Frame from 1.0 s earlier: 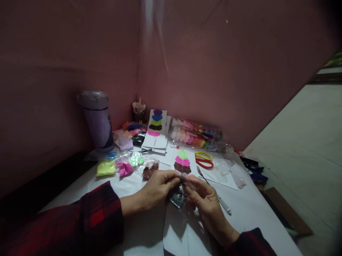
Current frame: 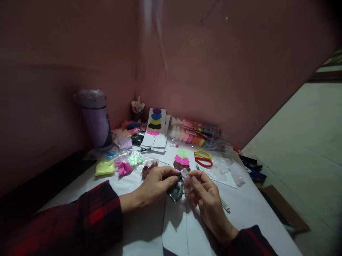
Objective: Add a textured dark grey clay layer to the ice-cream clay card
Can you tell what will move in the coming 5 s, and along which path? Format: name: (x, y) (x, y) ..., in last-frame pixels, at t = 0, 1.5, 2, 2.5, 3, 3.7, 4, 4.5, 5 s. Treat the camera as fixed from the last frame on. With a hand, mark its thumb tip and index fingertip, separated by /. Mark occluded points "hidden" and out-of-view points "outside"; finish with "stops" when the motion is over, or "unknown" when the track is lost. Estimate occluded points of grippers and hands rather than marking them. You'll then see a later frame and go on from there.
clear plastic packet of dark grey clay: (177, 189) (186, 177) (188, 186) (189, 187) (190, 188) (190, 190) stops
left hand: (181, 179)/(182, 180) (178, 183)/(186, 184) (183, 176)/(182, 179) (184, 179)/(181, 177) (184, 184)/(185, 181) (185, 189)/(185, 182) (183, 185)/(183, 180) (180, 190)/(187, 185) (188, 185)/(179, 175)
right hand: (193, 176)/(190, 175) (189, 192)/(186, 195) (189, 191)/(192, 180) (191, 183)/(191, 190) (190, 186)/(190, 192) stops

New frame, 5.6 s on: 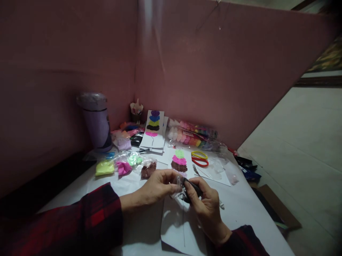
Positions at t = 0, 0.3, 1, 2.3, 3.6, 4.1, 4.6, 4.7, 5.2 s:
clear plastic packet of dark grey clay: (188, 189) (187, 190) (186, 190) (185, 191) (184, 193) (180, 188) (179, 192) stops
left hand: (186, 189)/(183, 182) (185, 183)/(181, 184) (184, 185)/(181, 184) (182, 181)/(181, 181) (181, 183)/(177, 182) (179, 183)/(175, 186) (175, 185)/(176, 188) (175, 184)/(176, 188) (176, 185)/(182, 186)
right hand: (185, 183)/(186, 189) (184, 186)/(184, 190) (184, 185)/(185, 191) (183, 185)/(185, 193) (182, 188)/(182, 194) (181, 191)/(182, 190) (182, 190)/(180, 199) (183, 190)/(181, 198) (182, 191)/(179, 196)

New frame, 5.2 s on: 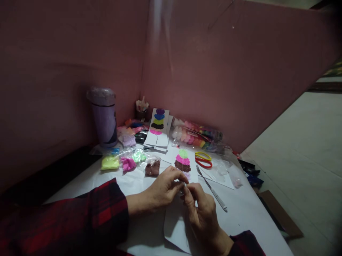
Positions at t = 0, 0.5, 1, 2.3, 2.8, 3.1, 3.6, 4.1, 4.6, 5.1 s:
clear plastic packet of dark grey clay: (182, 191) (180, 193) (185, 184) (188, 194) (190, 190) (185, 192) (186, 194) (180, 188) (182, 193) (184, 190)
left hand: (181, 184)/(187, 185) (177, 189)/(182, 188) (178, 186)/(180, 184) (186, 191)/(193, 194) (186, 189)/(190, 193) (182, 190)/(191, 193) (184, 192)/(193, 196) (190, 196)/(193, 190) (185, 190)/(192, 193) (181, 183)/(187, 185)
right hand: (187, 191)/(183, 195) (185, 195)/(181, 202) (184, 201)/(178, 200) (191, 204)/(183, 202) (189, 206)/(181, 205) (191, 203)/(181, 203) (191, 200)/(184, 201) (192, 193)/(189, 197) (191, 195)/(187, 198) (189, 192)/(186, 201)

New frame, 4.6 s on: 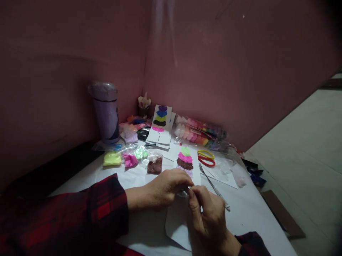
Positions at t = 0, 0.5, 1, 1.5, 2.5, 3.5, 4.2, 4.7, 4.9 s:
left hand: (188, 188)/(194, 191) (183, 181)/(190, 183) (182, 189)/(194, 188) (181, 189)/(191, 188) (182, 190)/(186, 190) (185, 191)/(185, 192) (182, 193)/(185, 192) (182, 191)/(189, 192) (179, 191)/(187, 191)
right hand: (193, 193)/(189, 197) (192, 191)/(188, 199) (193, 193)/(191, 203) (193, 194)/(189, 202) (192, 192)/(190, 201) (192, 192)/(190, 202) (191, 194)/(189, 203) (192, 193)/(189, 202) (190, 195)/(188, 205)

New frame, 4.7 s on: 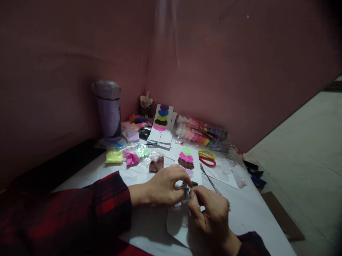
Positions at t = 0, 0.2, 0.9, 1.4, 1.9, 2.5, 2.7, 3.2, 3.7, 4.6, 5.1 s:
clear plastic packet of dark grey clay: (189, 187) (188, 185) (193, 185) (190, 186) (193, 189) (192, 190) (192, 189) (189, 181) (194, 181) stops
left hand: (184, 190)/(190, 191) (180, 190)/(188, 190) (184, 184)/(193, 181) (185, 185)/(189, 185) (194, 184)/(192, 181) (193, 182)/(188, 181) (194, 180)/(186, 179) (183, 180)/(186, 183) (188, 182)/(191, 179) (186, 180)/(186, 176) (185, 181)/(193, 177)
right hand: (193, 192)/(190, 200) (192, 193)/(190, 203) (190, 196)/(187, 204) (189, 198)/(185, 198) (193, 185)/(193, 188) (193, 186)/(191, 191) (195, 186)/(193, 185) (192, 192)/(190, 189) (188, 201)/(185, 193) (190, 201)/(185, 197) (189, 199)/(185, 197)

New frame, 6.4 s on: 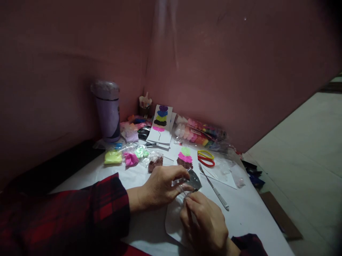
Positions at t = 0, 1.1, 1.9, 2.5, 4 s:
clear plastic packet of dark grey clay: (192, 181) (191, 182) (192, 188) (193, 190) (190, 192)
left hand: (189, 186)/(188, 181) (183, 183)/(187, 183) (181, 193)/(192, 191) (180, 195)/(191, 192) (187, 200)/(195, 195)
right hand: (187, 205)/(183, 208) (184, 204)/(179, 212) (186, 205)/(182, 212) (186, 206)/(182, 213) (185, 208)/(180, 216)

